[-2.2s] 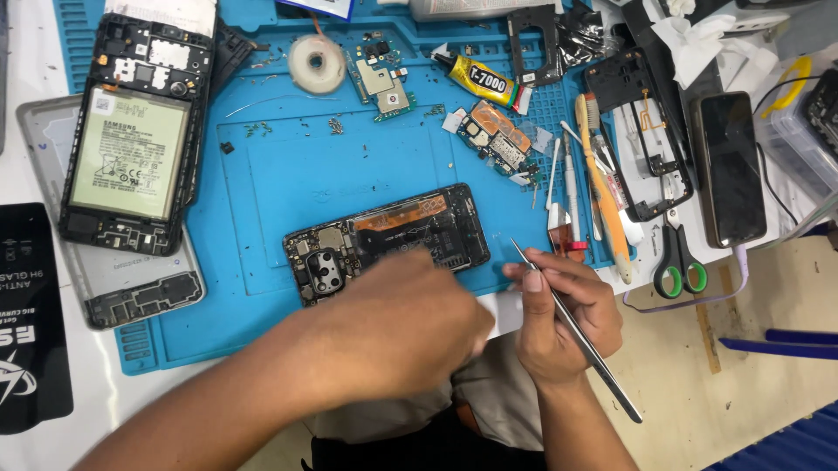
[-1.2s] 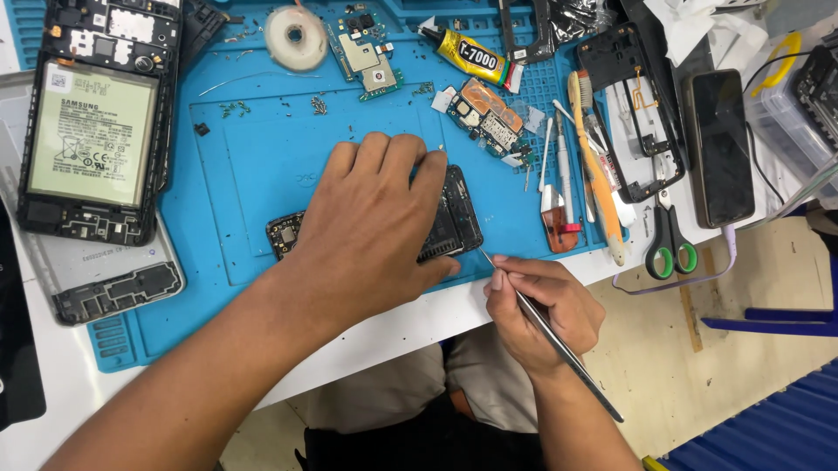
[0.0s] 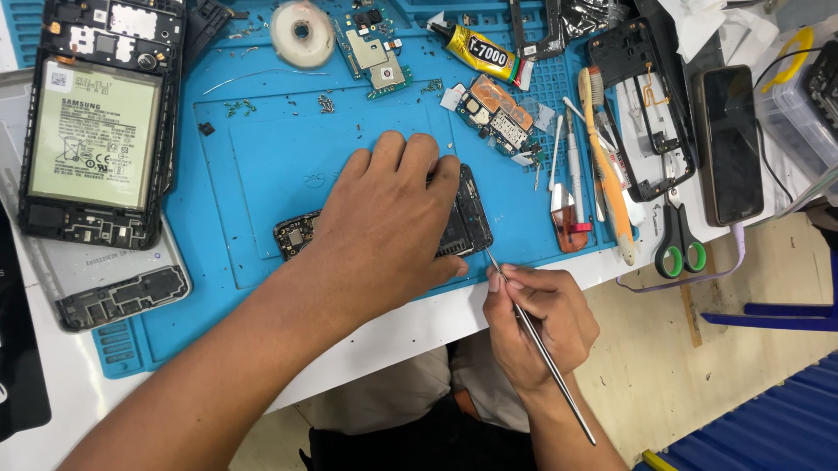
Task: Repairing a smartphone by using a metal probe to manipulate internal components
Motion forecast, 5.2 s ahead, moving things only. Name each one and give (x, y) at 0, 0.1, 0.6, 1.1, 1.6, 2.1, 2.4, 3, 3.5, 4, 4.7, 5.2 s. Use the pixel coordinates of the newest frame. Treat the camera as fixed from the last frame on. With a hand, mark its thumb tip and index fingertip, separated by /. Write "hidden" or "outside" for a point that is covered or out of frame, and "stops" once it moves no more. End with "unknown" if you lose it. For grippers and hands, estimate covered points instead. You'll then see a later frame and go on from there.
metal tweezers: (542, 348) (537, 349) (534, 347) (540, 341) (544, 342) (537, 343) (536, 340) (534, 341) (547, 345) (553, 349) (540, 325) (537, 331)
left hand: (461, 268)/(444, 167) (462, 270)/(442, 174) (458, 271)/(442, 173) (460, 272)/(443, 175) (460, 272)/(449, 167) (460, 273)/(445, 170) (459, 272)/(447, 167) (483, 236)/(476, 243) (465, 241)/(470, 257) (479, 246)/(478, 258) (480, 227)/(479, 234) (480, 244)/(477, 234)

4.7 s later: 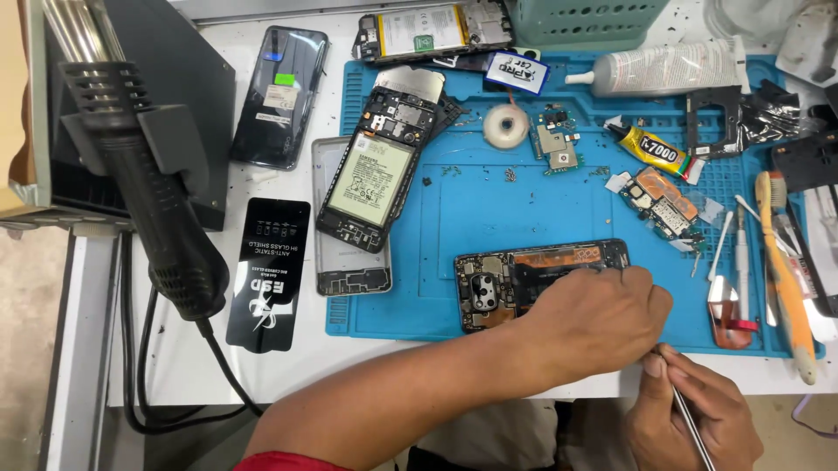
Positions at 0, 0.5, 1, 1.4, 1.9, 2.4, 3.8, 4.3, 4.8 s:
metal tweezers: (690, 423) (686, 428) (694, 448) (702, 452) outside outside outside (759, 417) (733, 425)
left hand: (634, 308)/(631, 315) (632, 324)/(630, 314) (647, 294)/(636, 296) (637, 299)/(642, 305) outside/(680, 461) outside (676, 431)/(655, 442) (608, 349)/(619, 248) (603, 342)/(607, 250)
right hand: (657, 348)/(665, 371) (656, 355)/(667, 373) (654, 368)/(668, 385) (658, 367)/(673, 386) outside outside outside (687, 364)/(712, 370) (668, 369)/(695, 383)

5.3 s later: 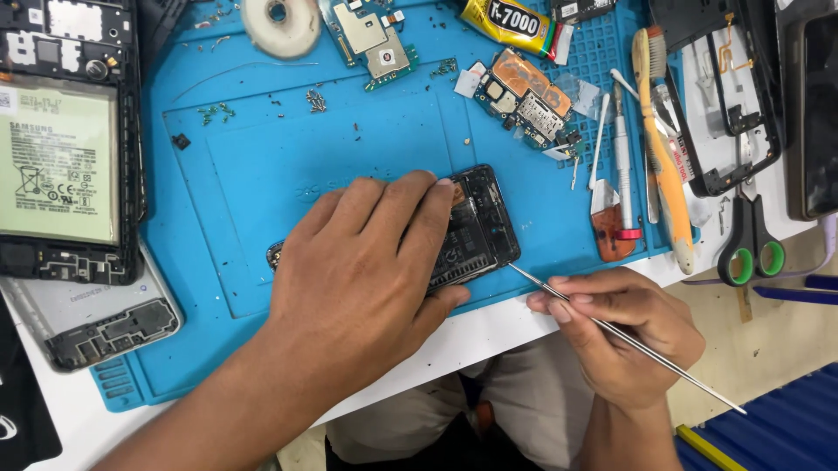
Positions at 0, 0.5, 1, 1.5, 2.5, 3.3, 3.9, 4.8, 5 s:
metal tweezers: (627, 339) (647, 317) (653, 290) (658, 280) (659, 288) stops
left hand: (467, 297)/(449, 186) (454, 301)/(442, 188) stops
right hand: (548, 301)/(578, 303) (552, 304)/(567, 294) (554, 282)/(579, 279) (567, 282)/(582, 273) (566, 283)/(583, 279) (567, 281)/(585, 279) (570, 283)/(588, 281) (563, 283)/(585, 277) (561, 286)/(584, 280)

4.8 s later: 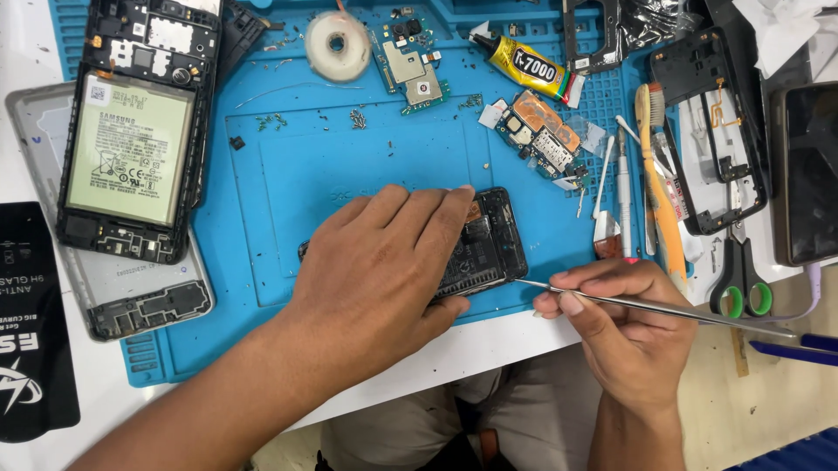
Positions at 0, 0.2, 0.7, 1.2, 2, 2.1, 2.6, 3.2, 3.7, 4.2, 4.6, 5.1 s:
metal tweezers: (656, 306) (654, 310) (654, 310) (652, 312) (648, 320) (647, 323) (650, 323) (657, 321) (656, 319) (651, 321) (648, 328) (628, 344)
right hand: (567, 298)/(589, 294) (566, 301)/(587, 296) (572, 301)/(595, 298) (569, 301)/(588, 296) (561, 307)/(575, 300) (555, 306)/(575, 302) (564, 303)/(583, 300) (569, 302)/(586, 297) (565, 301)/(583, 298) (563, 306)/(586, 299) (555, 308)/(572, 302) (537, 319)/(549, 314)

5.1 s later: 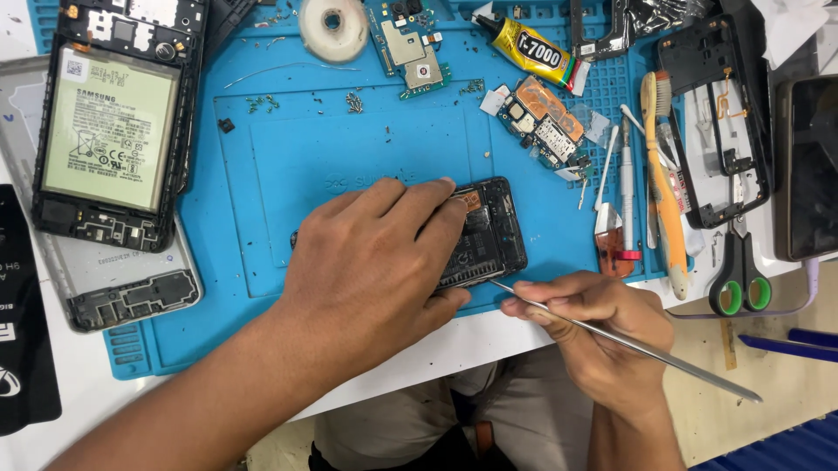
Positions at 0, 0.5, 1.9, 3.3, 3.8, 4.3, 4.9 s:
metal tweezers: (626, 340) (645, 324) (636, 331) (632, 337) (641, 330) (650, 310) (654, 302)
right hand: (534, 314)/(546, 309) (555, 299)/(569, 290) (540, 310)/(563, 304) (538, 311)/(555, 303) (548, 306)/(569, 297) (545, 298)/(572, 291) (558, 296)/(576, 289)

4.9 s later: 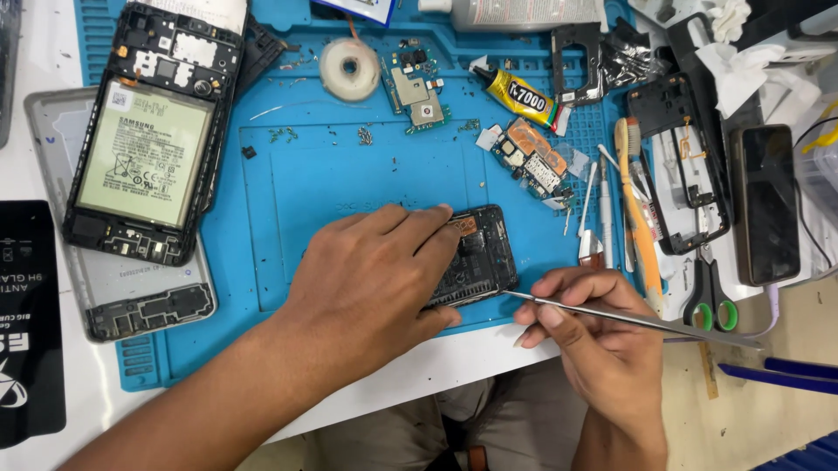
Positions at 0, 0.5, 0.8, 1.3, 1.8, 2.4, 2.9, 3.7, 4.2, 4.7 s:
metal tweezers: (632, 318) (628, 321) (621, 326) (623, 325) (618, 330) (615, 333) (621, 330) (612, 333) (626, 332) (622, 334)
right hand: (547, 313)/(563, 306) (556, 315)/(567, 303) (549, 319)/(566, 312) (551, 319)/(564, 310) (543, 326)/(558, 311) (537, 328)/(553, 316) (547, 319)/(562, 309) (537, 325)/(549, 315) (554, 314)/(567, 311) (552, 318)/(567, 316)

